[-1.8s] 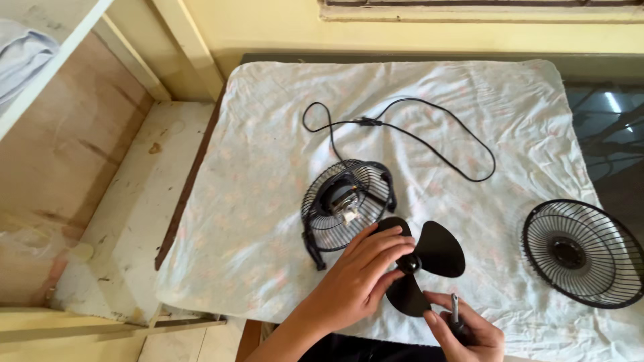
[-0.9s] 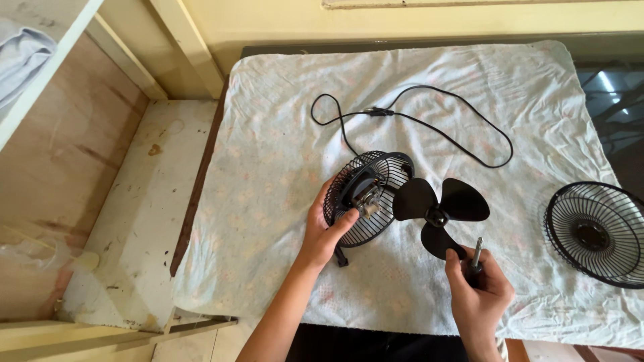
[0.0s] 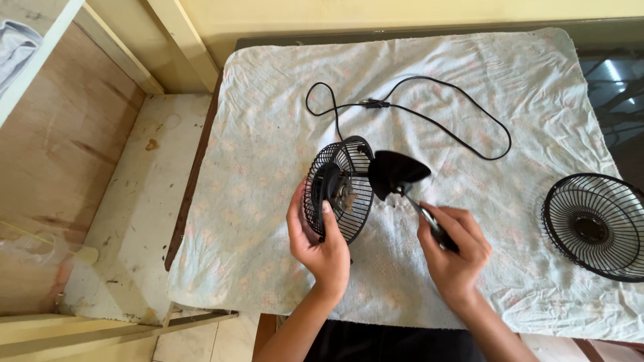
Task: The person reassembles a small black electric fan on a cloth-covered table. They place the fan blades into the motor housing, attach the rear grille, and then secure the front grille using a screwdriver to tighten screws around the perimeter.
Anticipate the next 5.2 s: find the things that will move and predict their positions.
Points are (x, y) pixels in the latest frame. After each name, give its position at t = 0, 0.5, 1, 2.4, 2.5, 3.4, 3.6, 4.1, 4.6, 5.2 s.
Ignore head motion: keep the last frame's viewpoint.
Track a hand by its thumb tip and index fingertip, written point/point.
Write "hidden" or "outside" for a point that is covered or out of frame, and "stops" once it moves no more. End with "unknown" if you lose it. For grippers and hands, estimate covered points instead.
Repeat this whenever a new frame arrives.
black three-blade fan propeller: (401, 186) (422, 177) (421, 180) (418, 182) (413, 185) (385, 192) (378, 191) (372, 171) stops
black fan body with motor, rear grille and cord: (338, 193) (352, 190) (354, 189) (347, 195) (346, 195) (335, 203) stops
black-handled screwdriver: (435, 225) (470, 203) (471, 199) (452, 217) (445, 232) (408, 264) (395, 267) (393, 264) (393, 266) (388, 265)
left hand: (324, 205)/(304, 186) (368, 208)/(360, 201) (350, 205)/(348, 200) (351, 193)/(341, 166) (339, 189)/(337, 167) (379, 184)/(391, 183) (374, 185)/(385, 187) (371, 182)/(381, 183) (367, 180)/(373, 183) (364, 181)/(363, 184)
right hand: (425, 217)/(429, 205) (455, 189)/(455, 179) (455, 190)/(454, 180) (437, 203)/(444, 195) (429, 210)/(436, 203) (397, 239)/(401, 229) (381, 245)/(388, 231) (379, 244)/(387, 231) (378, 247)/(386, 233) (375, 248)/(382, 232)

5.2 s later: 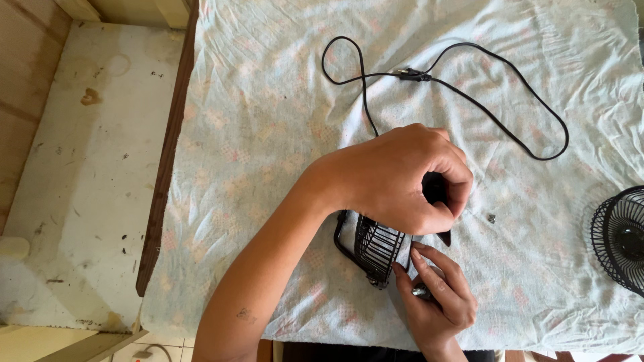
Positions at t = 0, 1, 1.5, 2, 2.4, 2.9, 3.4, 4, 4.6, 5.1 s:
black three-blade fan propeller: (435, 192) (433, 196) (430, 196) (430, 196) (427, 199) (418, 215) (428, 226) (383, 196) (389, 189) (376, 175)
black fan body with motor, rear grille and cord: (376, 236) (376, 236) (376, 236) (376, 236) (376, 236) (376, 236) (391, 221) (355, 207) (367, 218) (367, 218)
black-handled screwdriver: (422, 291) (423, 291) (420, 290) (422, 293) (426, 297) (439, 295) (427, 300) (436, 248) (452, 233) (436, 239)
left hand: (437, 216)/(436, 220) (437, 224)/(430, 227) (431, 223)/(427, 225) (432, 223)/(424, 225) (427, 232)/(428, 227) (385, 257)/(445, 125) (387, 285)/(422, 147) (391, 247)/(317, 145) (377, 241)/(367, 147) (399, 212)/(403, 174)
right hand: (400, 265)/(415, 251) (401, 267)/(414, 250) (400, 266)/(411, 248) (401, 263)/(414, 247) (394, 268)/(408, 251) (388, 284)/(412, 255) (390, 300)/(400, 270) (402, 253)/(402, 233) (451, 253)/(445, 218) (438, 252)/(437, 220)

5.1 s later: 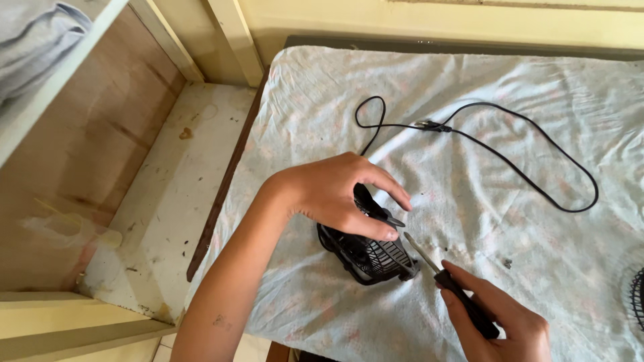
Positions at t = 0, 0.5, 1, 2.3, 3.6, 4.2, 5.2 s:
black-handled screwdriver: (446, 281) (438, 279) (426, 269) (420, 269) (414, 267) (413, 266) (404, 264)
left hand: (384, 239)/(401, 211) (382, 230)/(396, 220) (385, 233)/(394, 225) (385, 235)/(388, 228) stops
right hand: (447, 295)/(448, 263) (444, 298)/(444, 265) (426, 280)/(430, 255) (429, 293)/(434, 269) (432, 300)/(453, 287) (431, 303)/(453, 283) (443, 312)/(438, 275)

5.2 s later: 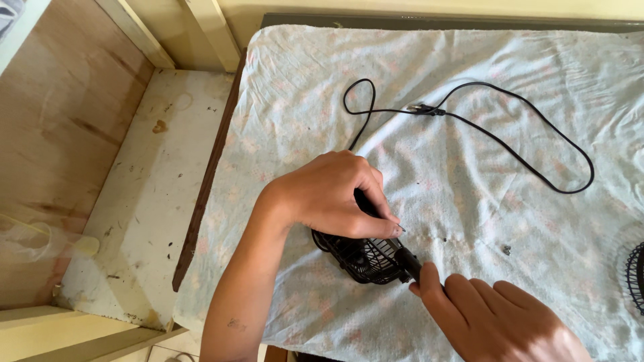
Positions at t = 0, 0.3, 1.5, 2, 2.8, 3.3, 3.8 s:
right hand: (449, 308)/(442, 270) (430, 291)/(461, 292) (433, 295)/(455, 270) (433, 307)/(456, 292) (439, 303)/(471, 304) (441, 296)/(473, 302) (431, 302)/(456, 289)

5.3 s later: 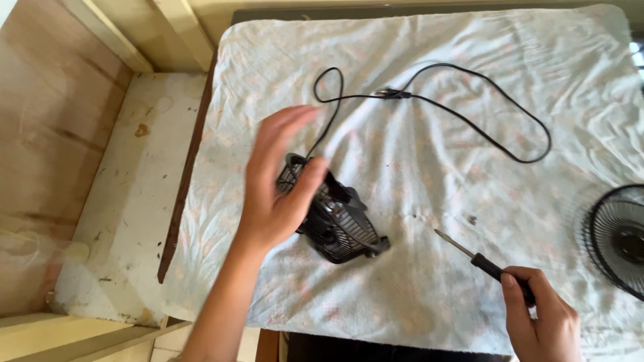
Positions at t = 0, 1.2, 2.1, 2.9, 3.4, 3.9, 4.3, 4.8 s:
black three-blade fan propeller: (342, 197) (362, 221) (362, 231) stops
black fan body with motor, rear grille and cord: (330, 214) (343, 218) (346, 229) stops
round black front fan grille: (625, 240) (625, 240) (623, 238) (466, 291) (399, 297) (417, 327) (432, 343) (477, 312)
black-handled screwdriver: (482, 262) (487, 281) stops
left hand: (333, 173)/(316, 123) (335, 224)/(309, 163) (312, 230)/(303, 175) (374, 333)/(355, 292) (329, 315)/(327, 282) (346, 302)/(356, 275) (363, 300)/(366, 280) (325, 279)/(321, 263)
right hand: (506, 277)/(507, 274) (547, 290)/(559, 281) outside (530, 325)/(541, 294) (489, 332)/(467, 290) (438, 322)/(419, 270) (450, 333)/(431, 261) outside/(451, 250)

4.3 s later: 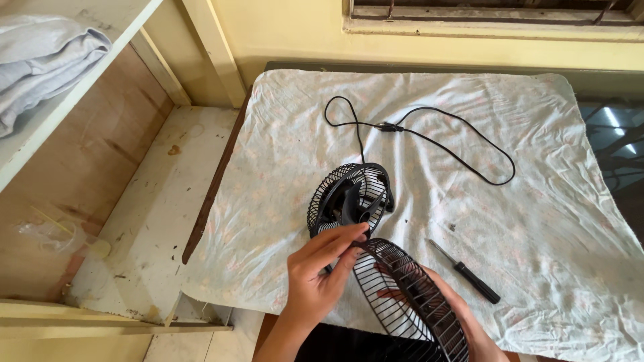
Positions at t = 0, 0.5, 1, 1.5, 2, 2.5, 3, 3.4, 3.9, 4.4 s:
round black front fan grille: (413, 299) (448, 272) (430, 240) (369, 215) (366, 211) (361, 210) stops
left hand: (358, 247)/(360, 226) (331, 225)/(329, 210) (317, 219)/(309, 184) (360, 261)/(320, 187) (323, 237)/(317, 206) (316, 230)/(311, 208) (315, 227)/(312, 208) (312, 225)/(312, 205) (310, 222)/(308, 206) (307, 221)/(303, 205)
right hand: (427, 293)/(416, 248) (441, 304)/(430, 232) (409, 301)/(446, 196) (350, 265)/(405, 183) (335, 258)/(397, 183) (327, 258)/(396, 184) (328, 263)/(397, 180) (337, 263)/(399, 189) (342, 266)/(401, 192) (354, 271)/(403, 199)

